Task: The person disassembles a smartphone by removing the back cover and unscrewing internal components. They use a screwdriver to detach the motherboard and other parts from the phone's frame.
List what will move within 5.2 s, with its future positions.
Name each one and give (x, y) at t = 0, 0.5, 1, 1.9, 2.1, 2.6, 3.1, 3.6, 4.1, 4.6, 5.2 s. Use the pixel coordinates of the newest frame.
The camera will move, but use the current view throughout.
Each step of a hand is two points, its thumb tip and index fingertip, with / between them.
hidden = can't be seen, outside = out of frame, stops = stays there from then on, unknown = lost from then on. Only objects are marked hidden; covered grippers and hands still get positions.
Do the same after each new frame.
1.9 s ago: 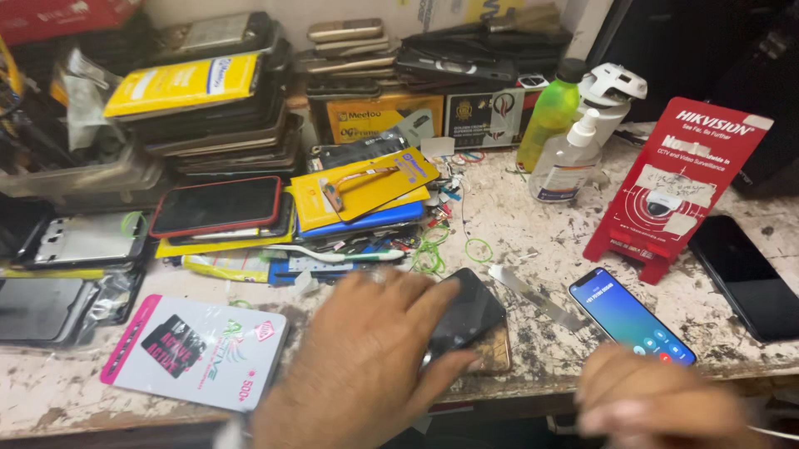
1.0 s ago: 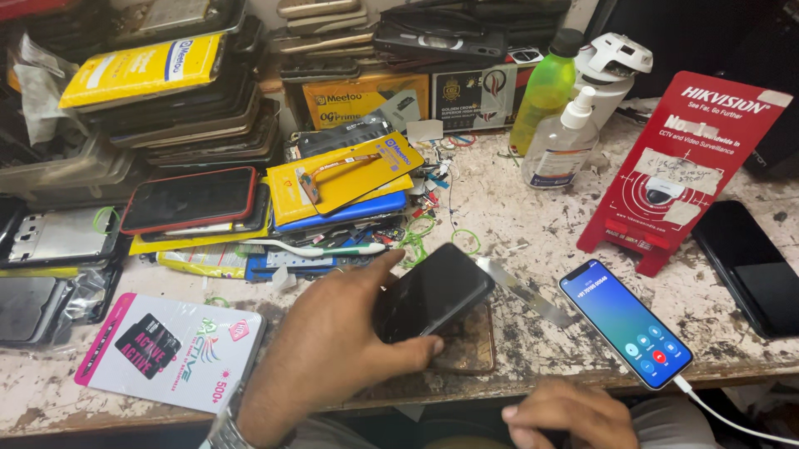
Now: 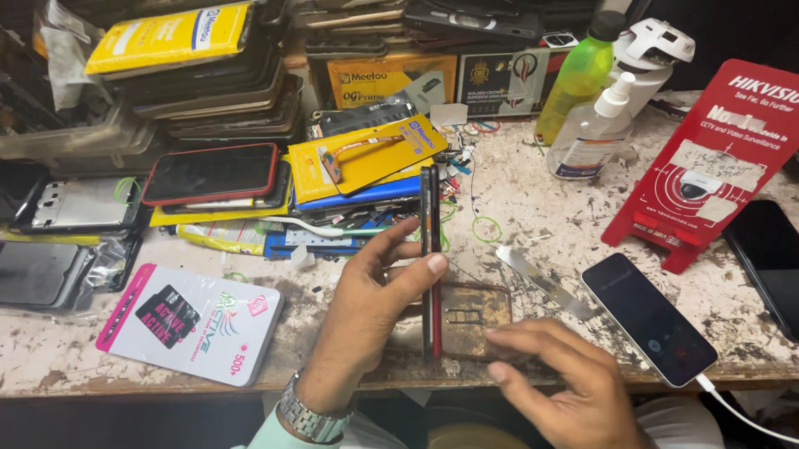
black smartphone body: (427, 259) (420, 274) (419, 286) (409, 296) (410, 298) (402, 324) (392, 312) (410, 257) (478, 251) (490, 268) (500, 294)
red and black phone back cover: (436, 259) (431, 277) (430, 285) (428, 291) (429, 292) (426, 307) (441, 276) (435, 243) hidden hidden hidden
left hand: (436, 264)/(418, 223) (428, 269)/(407, 232) (425, 283)/(411, 236) (408, 296)/(409, 244) (415, 300)/(418, 247) (401, 308)/(409, 270) (376, 298)/(394, 265) (443, 290)/(407, 248) outside outside (137, 102)/(133, 79)
right hand: (496, 371)/(493, 337) (473, 359)/(470, 313) (480, 357)/(471, 317) (449, 379)/(459, 308) (454, 374)/(465, 304) (475, 382)/(465, 322) (496, 332)/(494, 276) (329, 314)/(319, 262) (354, 315)/(345, 265) (404, 319)/(390, 263) (524, 355)/(515, 288)

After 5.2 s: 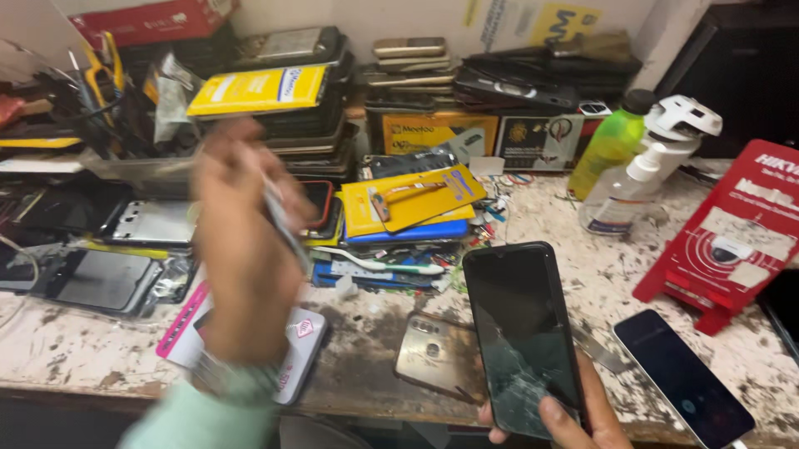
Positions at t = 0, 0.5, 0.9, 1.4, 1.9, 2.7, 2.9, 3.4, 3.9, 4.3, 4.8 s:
black smartphone body: (524, 337) (498, 358) (481, 358) (472, 357) (465, 358) (461, 355) (461, 360) (430, 379) (444, 377) (433, 377) (452, 380)
red and black phone back cover: hidden (511, 361) (493, 356) (483, 353) (476, 353) (476, 345) (477, 340) (467, 337) (468, 349) (457, 350) (482, 348)
silver precision screwdriver: (285, 224) (375, 343) (451, 442) (440, 436) (436, 434) (437, 436) (441, 440) (446, 444) (452, 448) outside outside
left hand: (247, 150)/(246, 133) (531, 371)/(484, 303) (499, 359)/(475, 316) (484, 354)/(461, 313) (470, 344)/(452, 304) (459, 340)/(443, 307) (459, 338)/(446, 310) (400, 328)/(436, 316) (435, 324)/(464, 325) (413, 319)/(441, 313) (425, 325)/(455, 310)
right hand: (546, 398)/(539, 334) (505, 424)/(520, 351) (521, 437)/(505, 361) (517, 429)/(498, 367) (525, 431)/(508, 364) (540, 424)/(517, 378) (550, 421)/(524, 381) (546, 417)/(518, 394) (515, 441)/(512, 420) outside outside/(499, 398)

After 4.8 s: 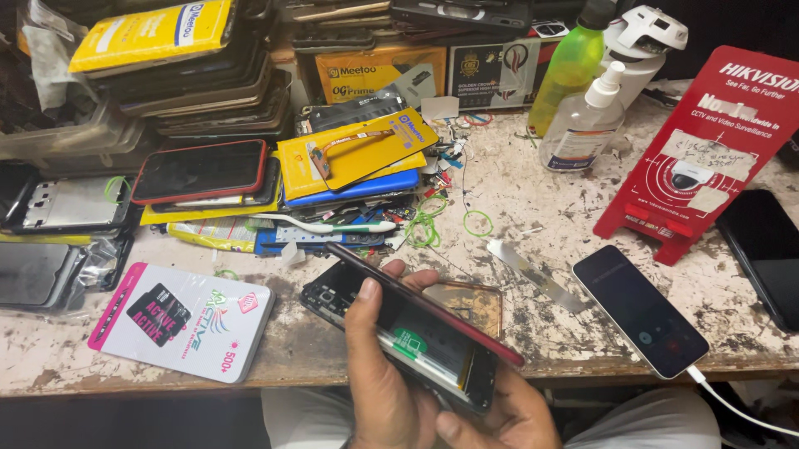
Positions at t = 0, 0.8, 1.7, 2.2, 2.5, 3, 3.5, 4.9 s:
black smartphone body: (402, 339) (369, 345) (389, 343) (406, 324) (395, 311) (369, 327) (382, 307) (428, 352)
red and black phone back cover: (427, 304) (394, 317) (414, 328) (430, 308) (427, 296) (388, 313) (389, 300) (391, 332)
silver precision screwdriver: (442, 402) (579, 381) (511, 382) (523, 371) (505, 358) (479, 412) (553, 376) (569, 329)
left hand: (360, 288)/(398, 267) (325, 290)/(377, 266) (344, 296)/(399, 266) (353, 286)/(409, 251) (355, 285)/(379, 261) (386, 295)/(347, 265) (397, 282)/(358, 252) (419, 298)/(417, 269)
right hand: (447, 416)/(456, 347) (594, 338)/(568, 346) (457, 410)/(463, 329) (454, 389)/(471, 313) (450, 374)/(474, 301) (427, 408)/(444, 336) (499, 376)/(493, 335) (591, 314)/(580, 312)

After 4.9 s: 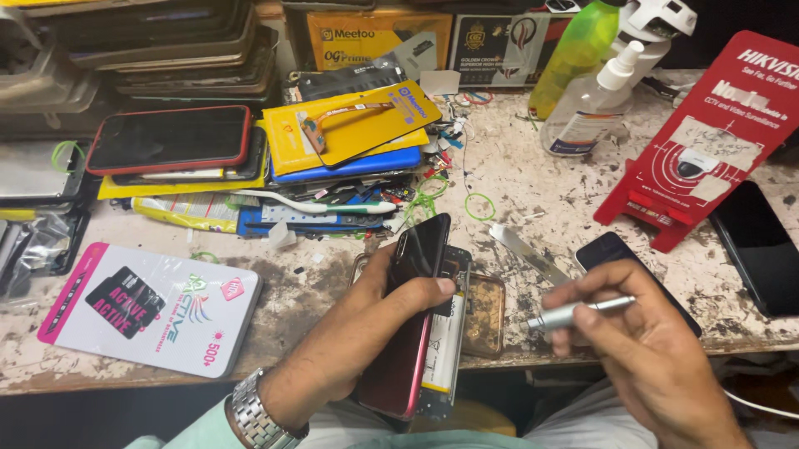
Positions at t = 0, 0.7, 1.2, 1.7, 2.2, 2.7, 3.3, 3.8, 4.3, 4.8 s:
black smartphone body: (442, 337) (438, 335) (438, 338) (436, 342) (432, 342) (428, 338) (433, 339) (429, 338) (425, 331) (425, 326)
silver precision screwdriver: (577, 313) (513, 284) (509, 280) (497, 282) (480, 281) (472, 274) (497, 272) (496, 294) (534, 346) (536, 340)
left hand: (441, 282)/(425, 251) (447, 288)/(433, 260) (448, 293)/(426, 260) (444, 297)/(425, 250) (443, 298)/(419, 252) (439, 296)/(421, 247) (443, 297)/(422, 248) (439, 300)/(414, 251) (430, 291)/(416, 242) (429, 288)/(416, 244)
right hand: (601, 299)/(588, 296) (512, 299)/(508, 273) (508, 295)/(507, 273) (485, 301)/(489, 262) (490, 297)/(487, 272) (491, 297)/(477, 265) (497, 296)/(480, 236) (514, 318)/(491, 286) (542, 370)/(523, 333) (548, 389)/(491, 332)

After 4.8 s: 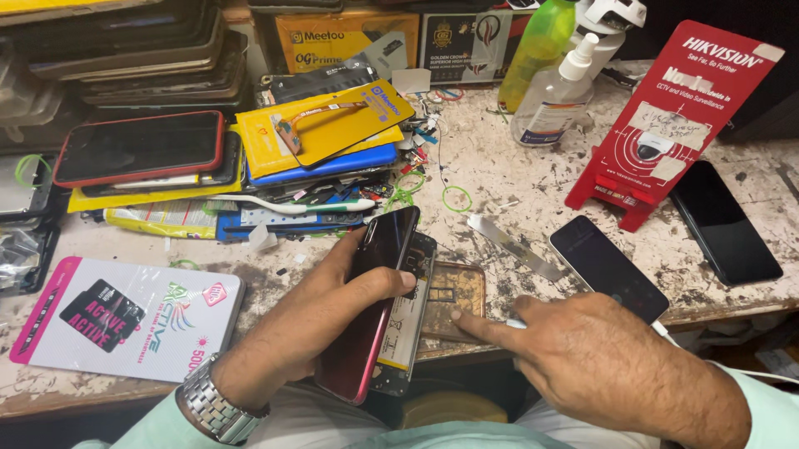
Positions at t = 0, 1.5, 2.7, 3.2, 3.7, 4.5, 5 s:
red and black phone back cover: (368, 306) (368, 305) (369, 306) (368, 304) (369, 303) (367, 305) (357, 293)
silver precision screwdriver: (512, 324) (496, 280) (427, 283) (449, 277) (438, 291) (456, 297) (457, 274)
left hand: (403, 278)/(392, 239) (399, 278)/(391, 242) (401, 281)/(403, 244) (399, 277)/(404, 246) (401, 279)/(405, 245) (393, 283)/(400, 244) (379, 271)/(389, 241)
right hand: (526, 370)/(470, 321) (459, 282)/(456, 265) (450, 275)/(419, 267) (460, 283)/(444, 264) (454, 274)/(428, 279) (460, 286)/(445, 276) (459, 278)/(443, 262)

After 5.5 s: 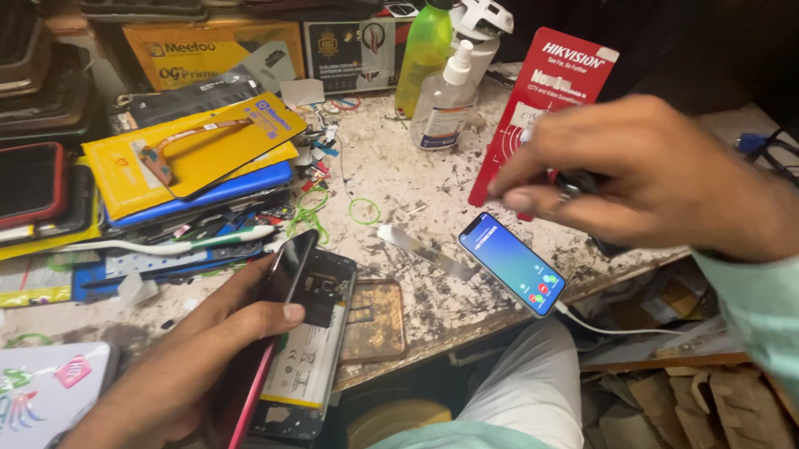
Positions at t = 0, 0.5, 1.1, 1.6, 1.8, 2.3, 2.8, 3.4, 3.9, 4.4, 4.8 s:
black smartphone body: (306, 347) (312, 341) (323, 339) (322, 335) (318, 348) (323, 349) (328, 350) (329, 351) (331, 352) (323, 360) (326, 361)
red and black phone back cover: (265, 339) (269, 335) (284, 329) (277, 328) (276, 341) (285, 346) (291, 345) stops
silver precision screwdriver: (574, 185) (528, 367) (434, 356) (408, 329) (399, 319) (447, 299) (421, 335) (412, 340) (441, 266) (383, 255) (381, 257)
left hand: (287, 312)/(281, 275) (291, 320)/(269, 276) (303, 329)/(261, 273) (296, 325)/(270, 271) (303, 320)/(280, 266) (306, 318)/(300, 262) (313, 320)/(296, 265) (318, 321)/(297, 265) (317, 321)/(297, 263) (316, 328)/(309, 262) (318, 328)/(304, 264)
right hand: (525, 215)/(508, 194) (479, 363)/(466, 343) (398, 344)/(395, 324) (386, 342)/(383, 306) (413, 336)/(391, 300) (436, 321)/(415, 273) (394, 339)/(399, 313) (388, 339)/(387, 309) (411, 288)/(418, 264) (368, 302)/(370, 266) (364, 303)/(367, 267)

